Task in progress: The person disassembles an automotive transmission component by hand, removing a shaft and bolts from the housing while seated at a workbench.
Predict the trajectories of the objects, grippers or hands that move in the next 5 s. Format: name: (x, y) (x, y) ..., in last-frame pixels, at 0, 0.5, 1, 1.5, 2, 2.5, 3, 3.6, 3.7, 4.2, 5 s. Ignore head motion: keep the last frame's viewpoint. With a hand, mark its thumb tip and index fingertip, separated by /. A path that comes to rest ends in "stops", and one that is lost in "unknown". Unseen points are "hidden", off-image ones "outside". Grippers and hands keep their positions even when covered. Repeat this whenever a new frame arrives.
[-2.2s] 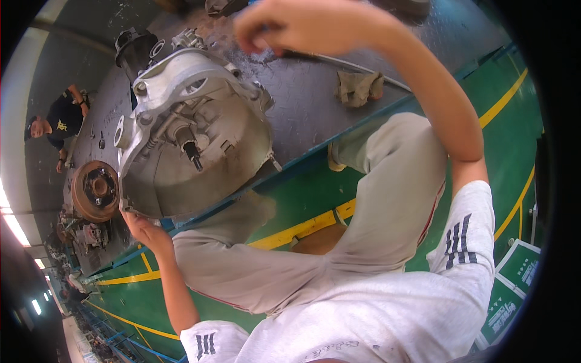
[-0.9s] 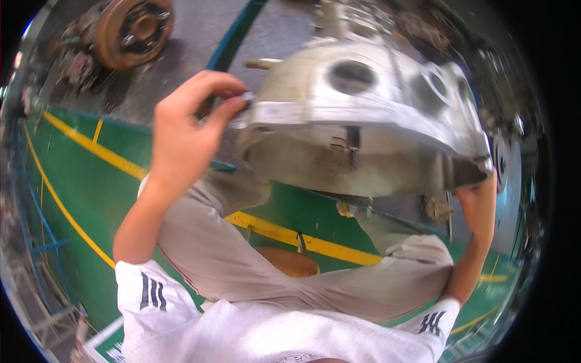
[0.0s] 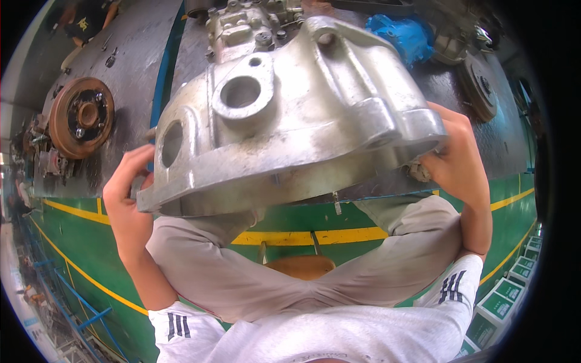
dark hex bolt: hidden hidden hidden (400, 138) (419, 144) (419, 143) (421, 146) (412, 143) (422, 148) hidden hidden
left hand: (154, 171)/(152, 153) (149, 176)/(149, 159) (125, 172)/(124, 156) unknown
right hand: (419, 152)/(411, 129) (412, 147)/(412, 127) (394, 140)/(397, 127) (408, 163)/(407, 140) (427, 165)/(426, 149) (435, 157)/(430, 148) (434, 161)/(432, 151) (433, 165)/(428, 155) (440, 167)/(436, 158) (425, 148)/(418, 125) (456, 138)/(452, 111)

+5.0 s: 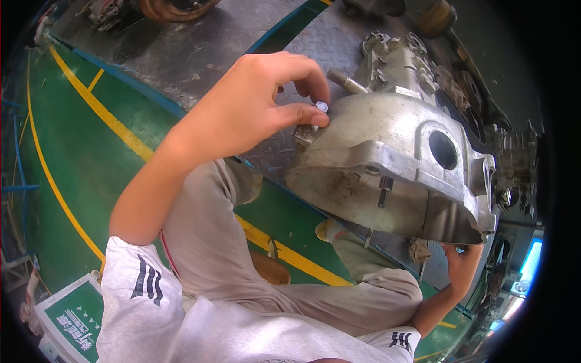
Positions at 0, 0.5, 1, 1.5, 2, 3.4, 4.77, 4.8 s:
left hand: (306, 113)/(319, 98) (316, 120)/(325, 98) (304, 113)/(330, 96) (305, 109)/(331, 86) (301, 101)/(331, 76) (300, 107)/(343, 73) (296, 103)/(331, 79) (294, 103)/(330, 79)

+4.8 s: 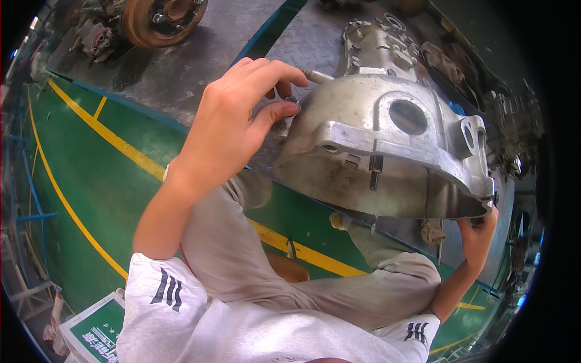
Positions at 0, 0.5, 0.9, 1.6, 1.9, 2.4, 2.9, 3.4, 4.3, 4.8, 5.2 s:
silver hex bolt: (291, 102) (280, 101) (278, 101) (276, 99) (277, 99) (292, 104) (295, 108) (300, 99) (314, 106) (287, 99) (278, 97)
left hand: (272, 104)/(299, 75) (271, 106)/(292, 67) (284, 103)/(292, 78) (280, 104)/(283, 70) (278, 104)/(281, 69) (281, 114)/(301, 76) (282, 98)/(294, 72) (287, 99)/(306, 67) (292, 97)/(306, 81) (273, 111)/(297, 84) (260, 138)/(287, 91)
right hand: (462, 222)/(473, 195) (462, 225)/(475, 196) (461, 226)/(473, 195) (461, 225)/(473, 198) (461, 228)/(472, 202) (462, 222)/(471, 199) (463, 217)/(472, 199) (462, 219)/(472, 199) (468, 215)/(480, 197) (457, 215)/(462, 197) (455, 215)/(458, 198)

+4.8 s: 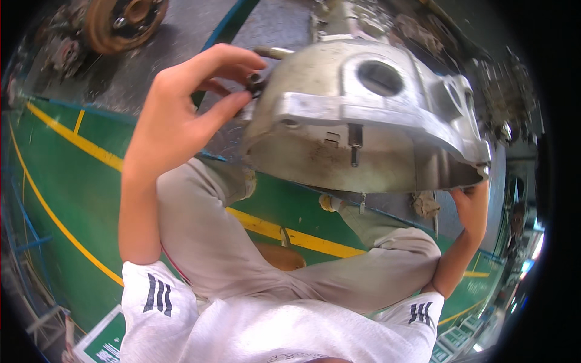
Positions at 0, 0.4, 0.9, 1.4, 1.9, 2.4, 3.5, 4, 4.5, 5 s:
silver transmission housing: (361, 95) (361, 95) (372, 104) (388, 106) (406, 104) (407, 110) (416, 133) (410, 138) stops
silver hex bolt: (255, 83) (246, 82) (439, 221) stops
steel hex bolt with washer: hidden hidden hidden hidden (448, 79) (448, 79) (448, 79) (448, 79) (448, 79) (439, 96)
left hand: (236, 96)/(258, 65) (228, 127)/(250, 74) (238, 139)/(255, 81) (349, 254)/(380, 158) (355, 15)/(333, 8) (341, 19)/(311, 21) (334, 68)/(304, 64) (330, 82)/(293, 78) (323, 83)/(328, 71) (330, 24)/(344, 17)
right hand: (451, 187)/(454, 168) (449, 187)/(451, 170) (463, 189)/(468, 167) (482, 125)/(482, 107) (477, 177)/(463, 194) (461, 193)/(456, 209) (486, 187)/(487, 188) (427, 136)/(441, 129) (443, 148)/(454, 140) (456, 100)/(455, 92)

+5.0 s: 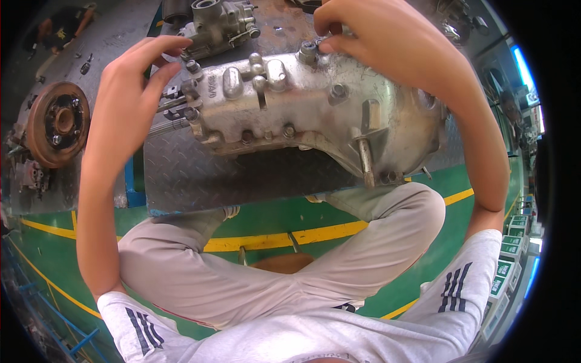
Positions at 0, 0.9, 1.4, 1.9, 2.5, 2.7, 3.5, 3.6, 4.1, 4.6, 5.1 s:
steel hex bolt with washer: (192, 65) (200, 70) (197, 66) (199, 64) (196, 61) (198, 62) (199, 62) (199, 62) (199, 63) (200, 62) (199, 56)
left hand: (173, 64)/(182, 46) (196, 65)/(192, 56) (192, 66)/(189, 55) (186, 68)/(189, 55) (189, 59)/(188, 51) (192, 59)/(190, 48) (195, 53)/(185, 51) (189, 51)/(179, 47) (203, 55)/(197, 47) (186, 54)/(177, 47) (200, 54)/(197, 44)
right hand: (335, 36)/(334, 27) (338, 41)/(339, 35) (333, 42)/(329, 33) (347, 36)/(344, 31) (350, 38)/(344, 35) (348, 38)/(334, 28) (348, 36)/(323, 28) (352, 39)/(333, 33) (346, 29)/(321, 24) (358, 36)/(338, 32) (356, 35)/(337, 28)

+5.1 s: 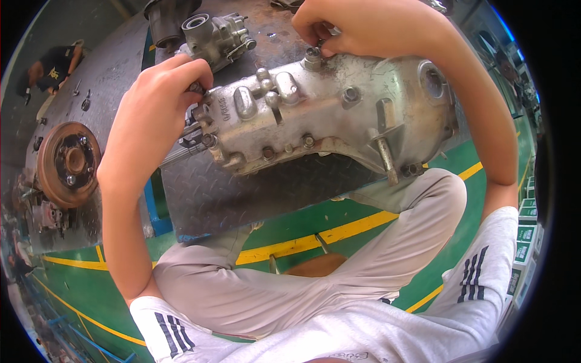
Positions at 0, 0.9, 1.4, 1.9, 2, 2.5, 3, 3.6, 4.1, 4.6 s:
left hand: (199, 86)/(194, 77) (215, 80)/(198, 79) (198, 91)/(185, 86) (200, 90)/(188, 84) (192, 86)/(179, 82) (209, 78)/(192, 74) (197, 84)/(184, 82) (205, 154)/(205, 133) (206, 141)/(196, 130) (216, 149)/(199, 141)
right hand: (348, 41)/(329, 36) (353, 43)/(331, 40) (348, 48)/(331, 35) (332, 50)/(319, 43) (333, 46)/(318, 36) (337, 49)/(317, 41) (335, 47)/(324, 40) (334, 46)/(313, 30) (337, 50)/(322, 39) (341, 39)/(326, 37)

